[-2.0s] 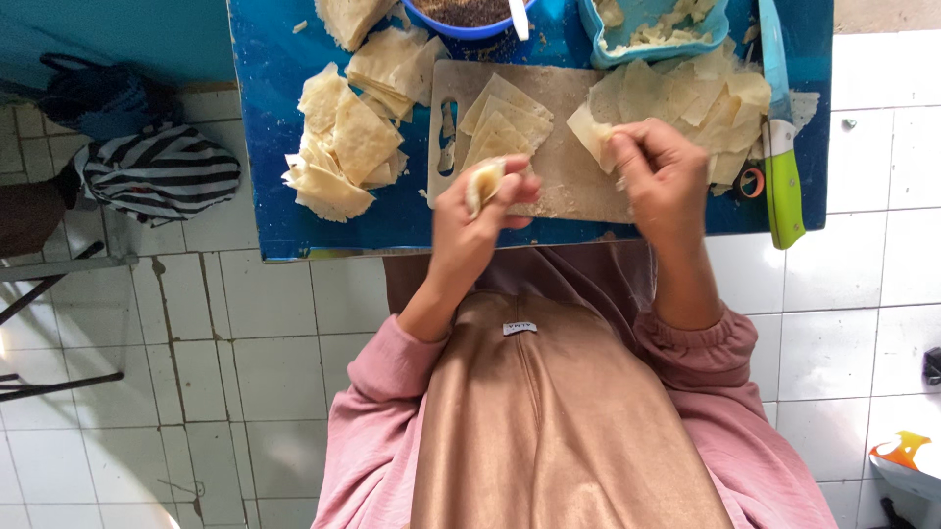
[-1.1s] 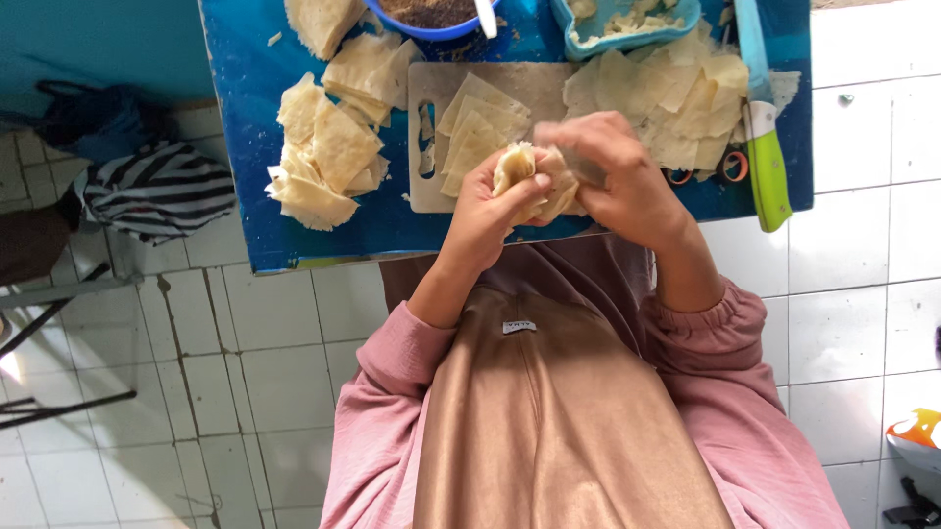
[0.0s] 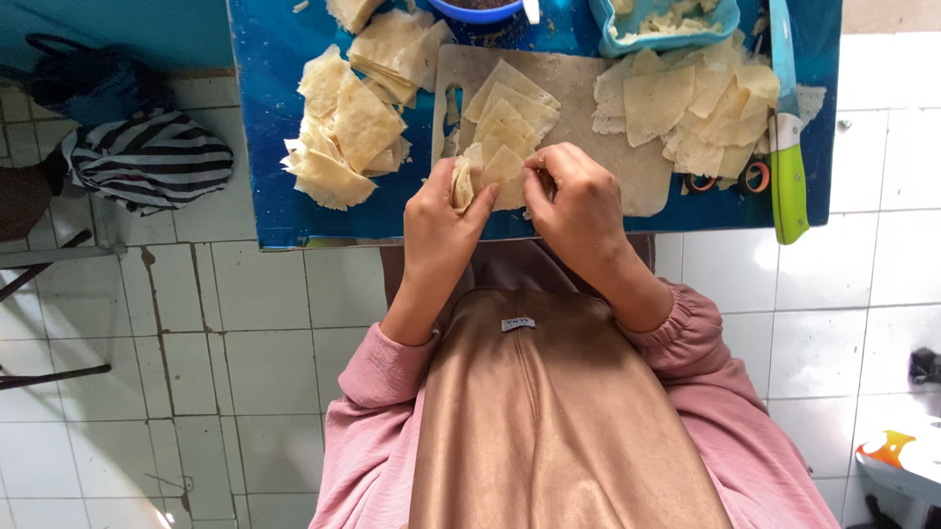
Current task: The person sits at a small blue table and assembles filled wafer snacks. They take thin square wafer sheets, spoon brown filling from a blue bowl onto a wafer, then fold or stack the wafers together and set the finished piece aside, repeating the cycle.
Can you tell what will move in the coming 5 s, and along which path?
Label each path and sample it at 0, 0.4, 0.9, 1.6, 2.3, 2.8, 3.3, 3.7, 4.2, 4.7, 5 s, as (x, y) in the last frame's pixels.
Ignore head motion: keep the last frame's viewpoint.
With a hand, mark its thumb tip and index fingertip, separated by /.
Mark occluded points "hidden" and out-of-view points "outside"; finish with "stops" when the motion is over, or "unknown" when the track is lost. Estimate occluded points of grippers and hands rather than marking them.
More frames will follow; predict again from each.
bunch of thin wafer sheets: (463, 182) (428, 183) (463, 181) (431, 210) (455, 216) (459, 205) (350, 72) (339, 98) stops
thin pale wafer sheet: hidden hidden (471, 209) (548, 149) (509, 210) (497, 185) stops
left hand: (496, 185)/(473, 172) (390, 162)/(432, 123) (463, 184)/(473, 116) (424, 185)/(433, 155) (492, 215)/(477, 194) (490, 208)/(470, 184) (373, 93)/(324, 37) (449, 175)/(430, 144) (491, 190)/(485, 176) (486, 207)/(494, 189) (489, 204)/(496, 188)
right hand: (529, 171)/(534, 167) (522, 163)/(524, 156) (495, 193)/(489, 192) (585, 142)/(571, 145) (536, 196)/(540, 169) (521, 182)/(524, 172) (655, 56)/(635, 17) (654, 6)/outside (683, 4)/outside (552, 181)/(517, 153) (570, 174)/(519, 156)

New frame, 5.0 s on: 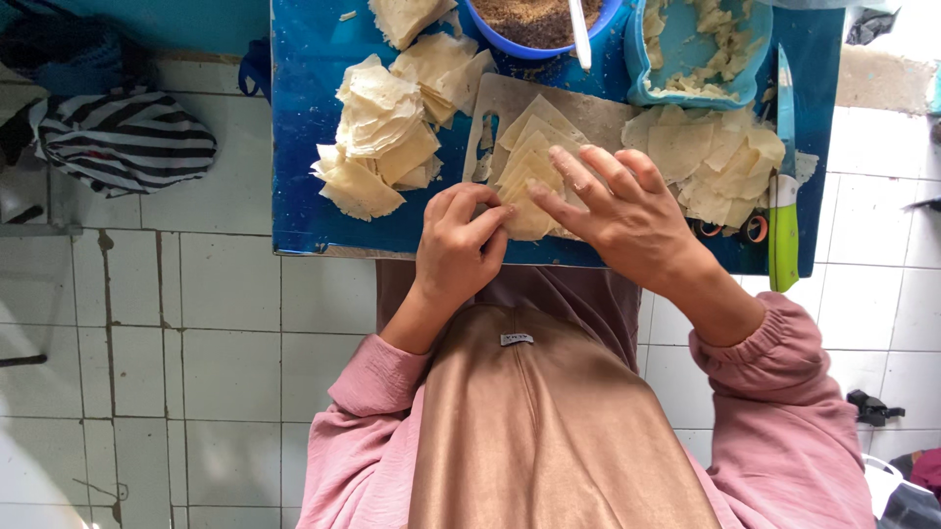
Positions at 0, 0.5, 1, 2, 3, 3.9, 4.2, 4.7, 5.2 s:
white plastic spoon: (576, 21) (576, 21) (576, 21) (576, 21) (576, 21) (576, 21) outside outside outside
thin pale wafer sheet: (528, 213) (528, 213) (528, 213) (533, 212) (603, 194) (613, 197) (612, 195) stops
left hand: (499, 226)/(509, 211) (504, 221)/(509, 208) (512, 172)/(506, 152) (502, 181)/(495, 174) (569, 212)/(558, 199) (580, 213)/(583, 207) (574, 208)/(585, 191) (580, 205)/(589, 178) (576, 205)/(586, 175)
right hand: (580, 206)/(535, 184) (596, 150)/(525, 141) (583, 141)/(525, 113) (553, 207)/(579, 136) (664, 102)/(664, 100) (679, 103)/(689, 59) (555, 56)/(546, 25) outside outside

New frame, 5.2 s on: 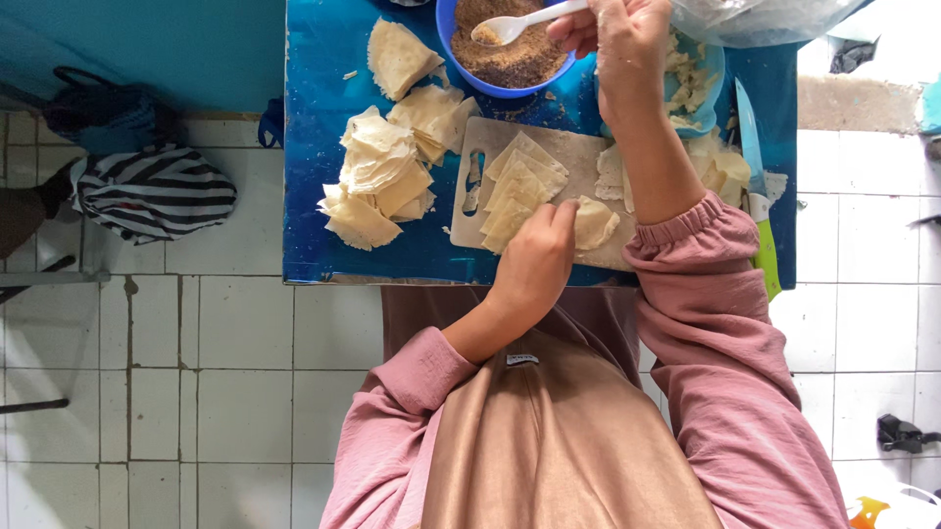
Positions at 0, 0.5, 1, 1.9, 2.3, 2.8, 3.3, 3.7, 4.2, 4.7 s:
white plastic spoon: (535, 18) (650, 206) (638, 241) (555, 45) stops
thin pale wafer sheet: (593, 223) (577, 225) (569, 223) (584, 226) (575, 231) (572, 225) stops
left hand: (567, 231)/(573, 203) (551, 230)/(554, 200) (543, 229)/(540, 191) (574, 237)/(571, 203) (570, 237)/(571, 223) (569, 237)/(578, 215) (567, 256)/(569, 234) (565, 225)/(558, 219) (561, 225)/(551, 220) (563, 233)/(576, 210)
right hand: outside/(571, 17) (693, 193)/(671, 191) (649, 264)/(639, 255) (584, 44)/(615, 62) (590, 226)/(604, 228) (587, 237)/(584, 227) (580, 241)/(577, 232) (583, 227)/(585, 222) (577, 224)/(586, 221) (573, 231)/(577, 218)

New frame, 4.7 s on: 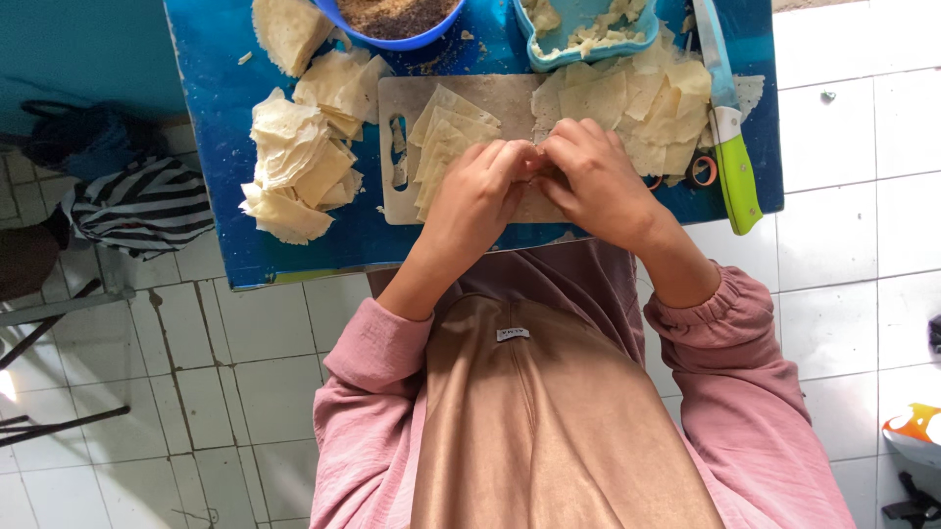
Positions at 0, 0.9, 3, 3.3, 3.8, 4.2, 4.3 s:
thin pale wafer sheet: (431, 185) hidden hidden (456, 188) (527, 169) (548, 159) (551, 161)
thin pale wafer sheet: (535, 168) (530, 137) hidden hidden hidden hidden hidden
left hand: (524, 186)/(531, 160) (485, 167)/(486, 116) (526, 130)/(525, 113) (443, 167)/(435, 161) (460, 170)/(455, 158) (530, 167)/(522, 165) (531, 168)/(529, 163)
right hand: (539, 181)/(541, 166) (537, 139)/(535, 125) unknown

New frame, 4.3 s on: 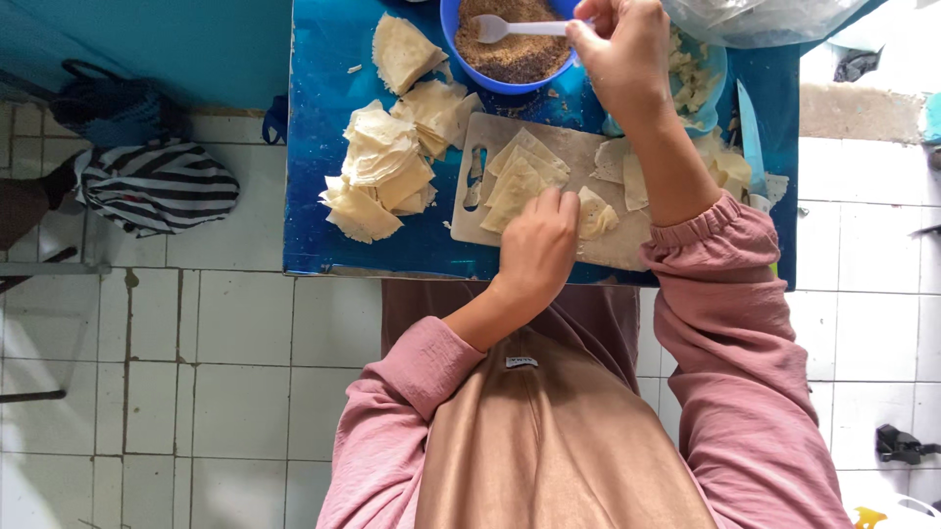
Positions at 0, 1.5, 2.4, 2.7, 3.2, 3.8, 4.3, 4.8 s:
white plastic spoon: (529, 28) (606, 239) (526, 52) stops
thin pale wafer sheet: (594, 215) (569, 214) (579, 217) (578, 226) (574, 220) (574, 210) stops
left hand: (565, 219)/(566, 214) (543, 220)/(543, 196) (569, 223)/(567, 214) (566, 231)/(583, 218) (566, 228)/(581, 196) (561, 230)/(562, 225) (555, 239)/(562, 224) (557, 228)/(555, 216)
right hand: (565, 21)/(576, 11) (636, 267)/(626, 253) (603, 138)/(611, 144) (593, 228)/(604, 223) (600, 219)/(605, 196) (602, 239)/(591, 220) (579, 228)/(590, 228) (573, 230)/(579, 222)

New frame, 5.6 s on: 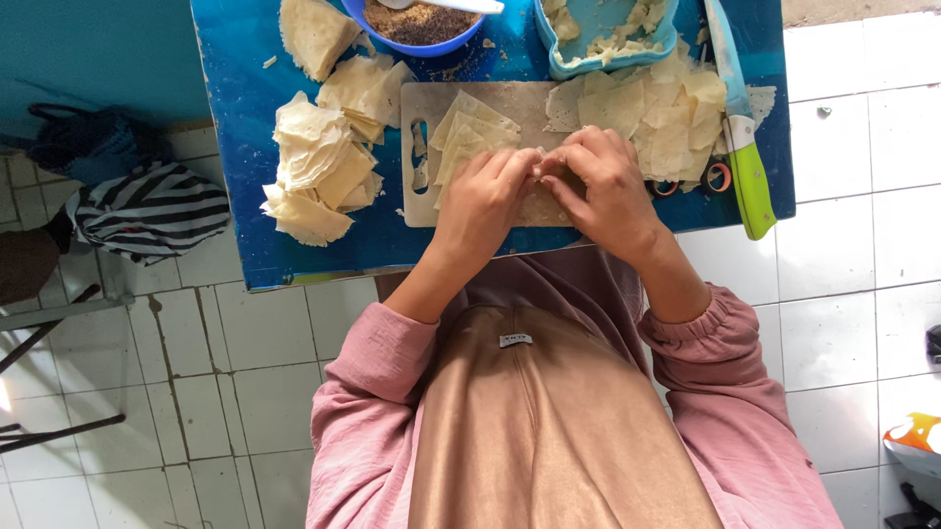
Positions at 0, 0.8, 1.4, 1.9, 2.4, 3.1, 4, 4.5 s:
white plastic spoon: (440, 1) (440, 1) (440, 1) (440, 1) (440, 1) (440, 1) outside outside
thin pale wafer sheet: (538, 170) (546, 150) (539, 128) outside hidden hidden hidden hidden
thin pale wafer sheet: (459, 153) (459, 153) (459, 153) (459, 153) (459, 153) (520, 179) (535, 174) (528, 177)
left hand: (533, 179)/(538, 153) (518, 179)/(536, 130) (480, 149)/(460, 92) (459, 160)/(429, 112) (458, 163)/(453, 154) (475, 177)/(470, 163) (537, 187)/(532, 169) (520, 196)/(517, 164)
right hand: (548, 181)/(548, 166) (555, 157)/(551, 145) (549, 144)/(545, 121) outside outside (590, 196)/(568, 178) outside outside

